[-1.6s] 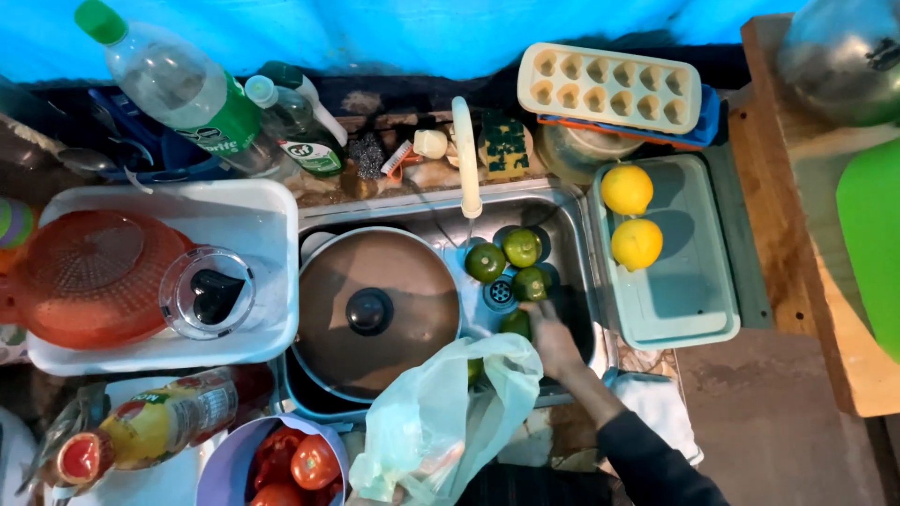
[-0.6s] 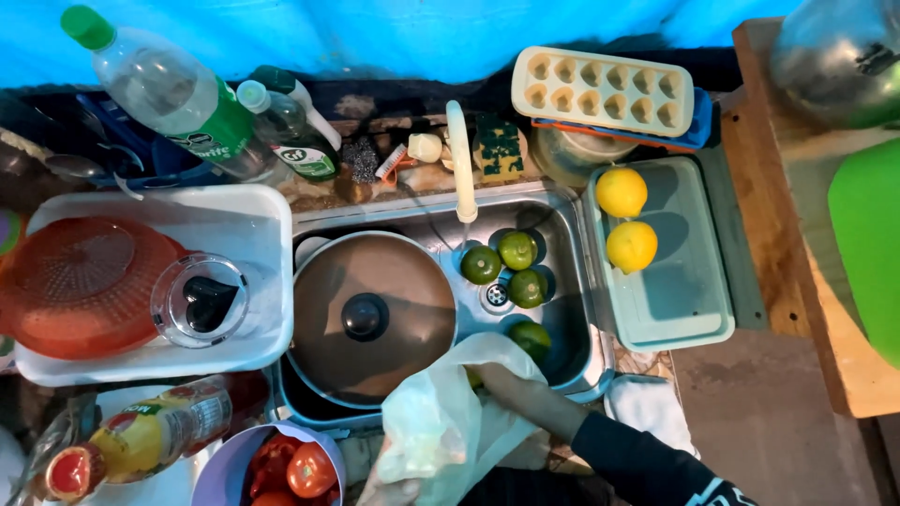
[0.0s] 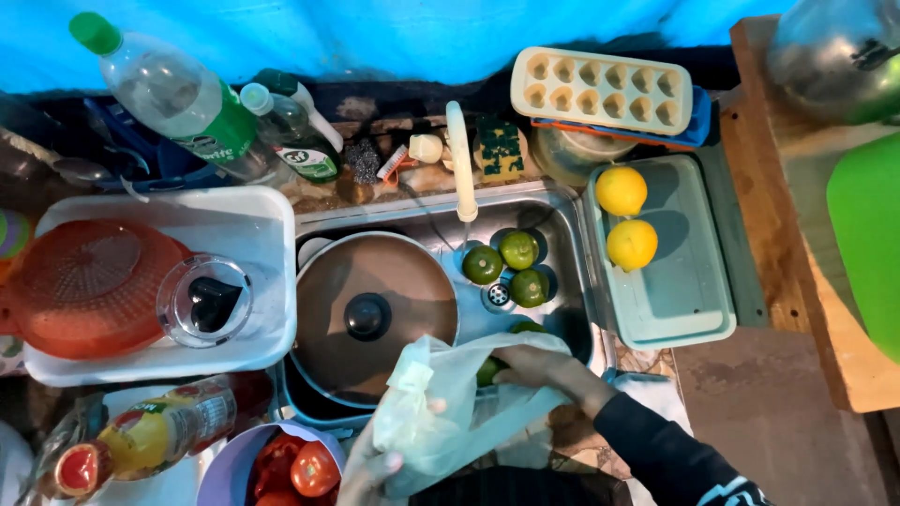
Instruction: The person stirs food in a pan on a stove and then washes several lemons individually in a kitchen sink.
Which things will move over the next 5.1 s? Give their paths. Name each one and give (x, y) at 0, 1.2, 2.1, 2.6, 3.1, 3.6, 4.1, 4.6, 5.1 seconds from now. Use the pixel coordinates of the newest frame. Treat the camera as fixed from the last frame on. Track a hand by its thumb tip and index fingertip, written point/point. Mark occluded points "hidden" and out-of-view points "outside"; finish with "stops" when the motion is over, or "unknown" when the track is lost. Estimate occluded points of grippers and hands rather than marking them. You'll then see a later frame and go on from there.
pale green plastic bag: (450, 405) (442, 386) (481, 364) (452, 353) (456, 356) (399, 272) (303, 235) (311, 239) (311, 239)
yellow lemon: (620, 190) (620, 190) (620, 190) (620, 190) (620, 190) (620, 190) (620, 190) (620, 190) (467, 234)
green lime: (489, 370) (496, 308) stops
left hand: (392, 460)/(410, 388) (421, 425)/(424, 405) (480, 389)/(455, 339) (433, 367)/(440, 358) (433, 377)/(439, 360) (392, 308)/(402, 293) (359, 236)/(317, 221) (411, 268)/(380, 234) (443, 238)/(454, 225)
right hand: (496, 383)/(479, 355) (502, 307)/(516, 309) (493, 379)/(487, 357) (466, 380)/(470, 325) (470, 376)/(458, 355) (475, 328)/(481, 284) (502, 330)/(499, 309) (601, 211)/(651, 172) (476, 235)/(476, 221)

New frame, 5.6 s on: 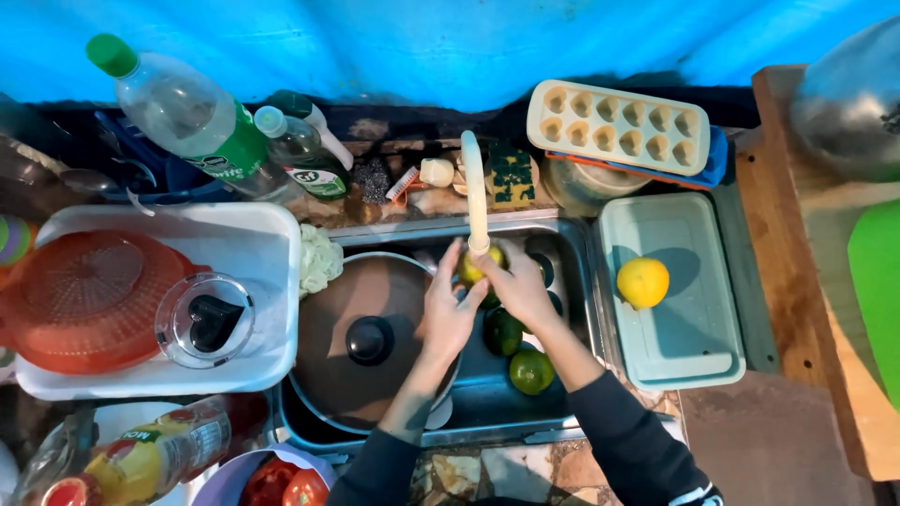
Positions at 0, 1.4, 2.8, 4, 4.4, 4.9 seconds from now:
yellow lemon: (481, 266) (497, 279) (506, 277) (502, 280) (505, 277) (500, 266)
small pink scrub brush: (402, 184) hidden (502, 271) (492, 262) (495, 280) (509, 283)
left hand: (487, 286)/(461, 243) (426, 211)/(417, 186) (481, 283)/(489, 252) (485, 283)/(487, 258) (481, 289)/(473, 259) (477, 296)/(493, 270)
right hand: (480, 253)/(485, 241) (500, 259)/(493, 253) (519, 260)/(507, 248) (530, 260)/(513, 252) (533, 258)/(500, 260) (528, 244)/(495, 250)

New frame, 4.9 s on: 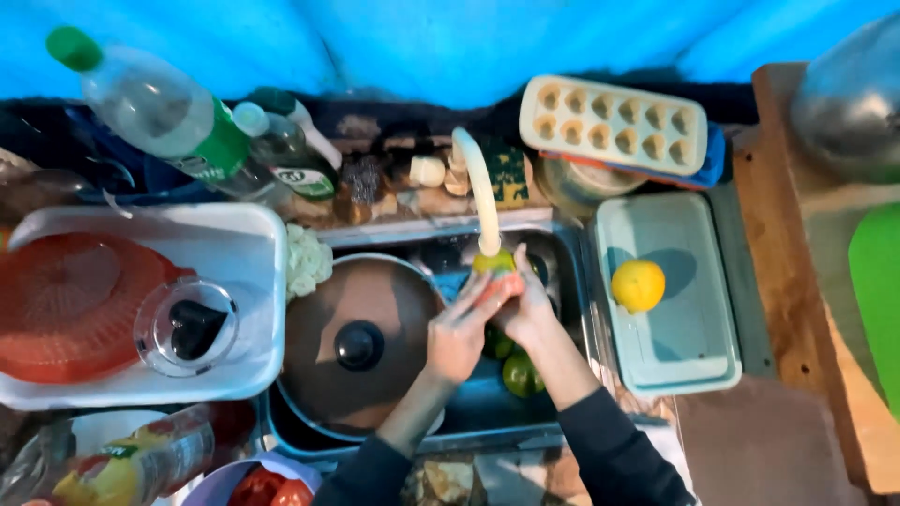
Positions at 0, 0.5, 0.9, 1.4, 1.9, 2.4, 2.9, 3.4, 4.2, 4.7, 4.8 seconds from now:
small pink scrub brush: (502, 287) (491, 273) (470, 262) (469, 259) (468, 254) (480, 265) (477, 259) (480, 269) (475, 260) (459, 268) (453, 264)
left hand: (469, 300)/(485, 274) (474, 298)/(494, 269) (460, 284)/(470, 252) (471, 277)/(459, 248) (467, 278)/(456, 250) (477, 278)/(466, 245) (476, 275)/(471, 245) (484, 287)/(472, 253) (473, 283)/(471, 250) (463, 287)/(452, 256) (462, 284)/(449, 253)
right hand: (521, 246)/(488, 252) (513, 253)/(488, 254) (504, 267)/(504, 262) (516, 264)/(515, 250) (508, 273)/(502, 252) (506, 260)/(495, 250) (506, 266)/(498, 250) (506, 265)/(509, 245) (525, 257)/(494, 254) (518, 254)/(484, 253) (509, 255)/(485, 252)

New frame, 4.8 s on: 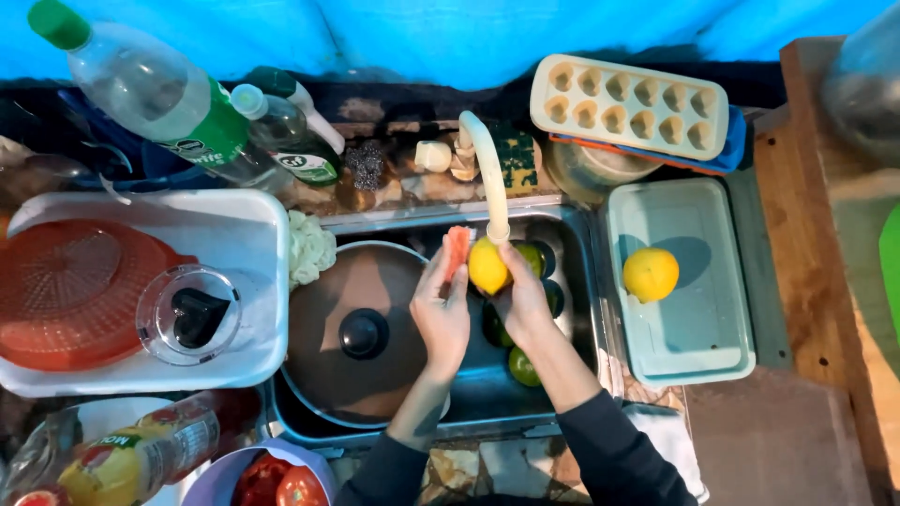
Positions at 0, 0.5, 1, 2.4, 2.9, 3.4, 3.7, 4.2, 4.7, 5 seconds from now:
yellow lemon: (489, 266) (499, 253) (499, 249) (479, 292) (461, 293) (459, 273) (476, 282) (478, 270) (483, 261) (475, 259)
small pink scrub brush: (457, 249) (487, 262) (508, 271) hidden (486, 284) (501, 281) (476, 247) (479, 254) (495, 241) (482, 258)
left hand: (466, 269)/(453, 238) (466, 272)/(464, 243) (474, 282)/(487, 259) (457, 281)/(473, 275) (438, 277)/(473, 281) (439, 260)/(462, 255) (449, 262)/(462, 247) (447, 251)/(462, 238) (451, 244)/(466, 234) (450, 242)/(465, 233)
right hand: (515, 239)/(490, 236) (524, 232)/(491, 232) (529, 232)/(489, 232) (484, 280)/(494, 265) (517, 222)/(505, 221) (503, 289)/(501, 265) (496, 264)/(501, 254) (498, 281)/(491, 261) (509, 263)/(507, 246) (508, 270)/(505, 251)

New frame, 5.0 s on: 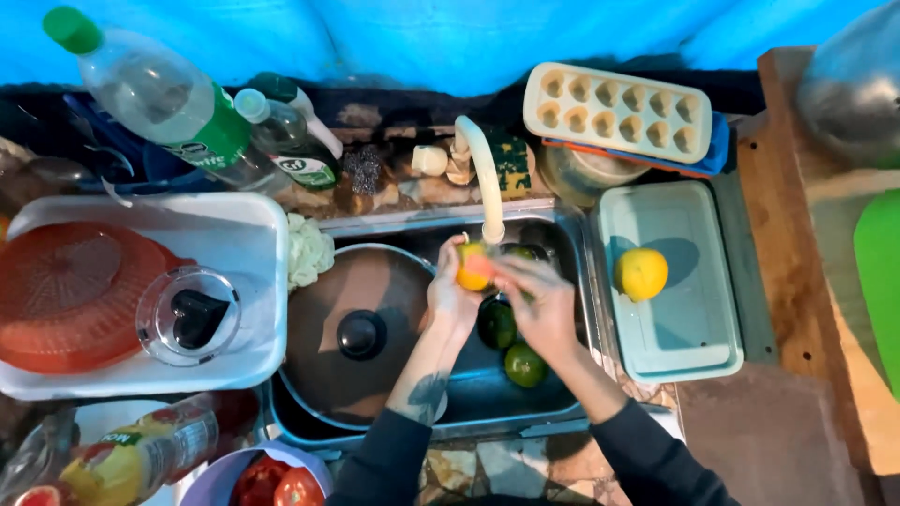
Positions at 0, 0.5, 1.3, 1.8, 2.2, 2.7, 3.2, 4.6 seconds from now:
small pink scrub brush: (480, 266) (478, 270) (473, 269) (496, 254) (502, 264) (500, 258) (486, 260) (487, 258)
left hand: (448, 250)/(462, 242) (449, 251)/(462, 241) (497, 291)/(481, 251) (490, 292)/(467, 249) (491, 288)/(468, 243) (497, 295)/(475, 251) (465, 266)/(465, 244) (488, 281)/(470, 246)

